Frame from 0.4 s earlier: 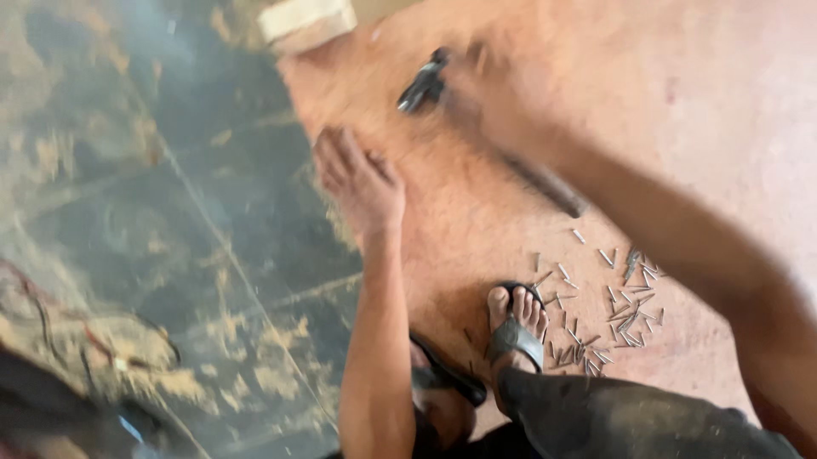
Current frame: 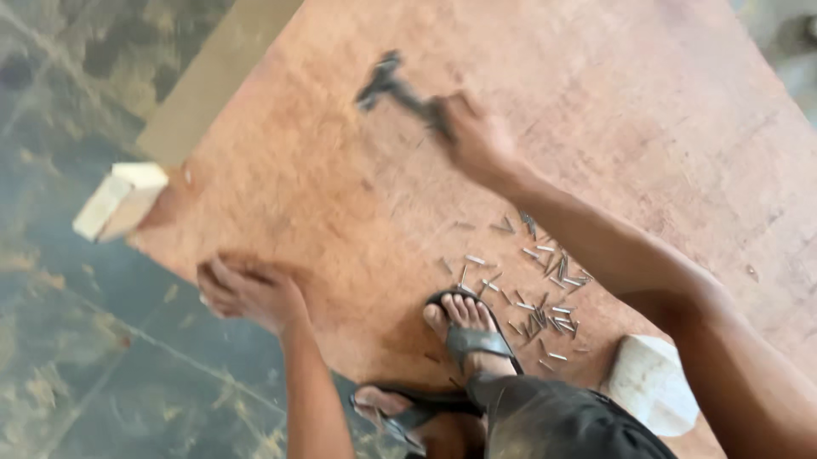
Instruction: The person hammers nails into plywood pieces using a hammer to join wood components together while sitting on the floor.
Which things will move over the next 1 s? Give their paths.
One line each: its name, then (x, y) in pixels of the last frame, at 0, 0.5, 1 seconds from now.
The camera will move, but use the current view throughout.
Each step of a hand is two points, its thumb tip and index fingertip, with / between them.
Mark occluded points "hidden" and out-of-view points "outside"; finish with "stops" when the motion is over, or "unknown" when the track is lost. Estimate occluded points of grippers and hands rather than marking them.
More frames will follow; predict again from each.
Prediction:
claw hammer: (428, 112) outside outside
left hand: (250, 263)/(208, 253) (264, 53)/(255, 18) outside
right hand: (437, 130)/(436, 105) outside outside

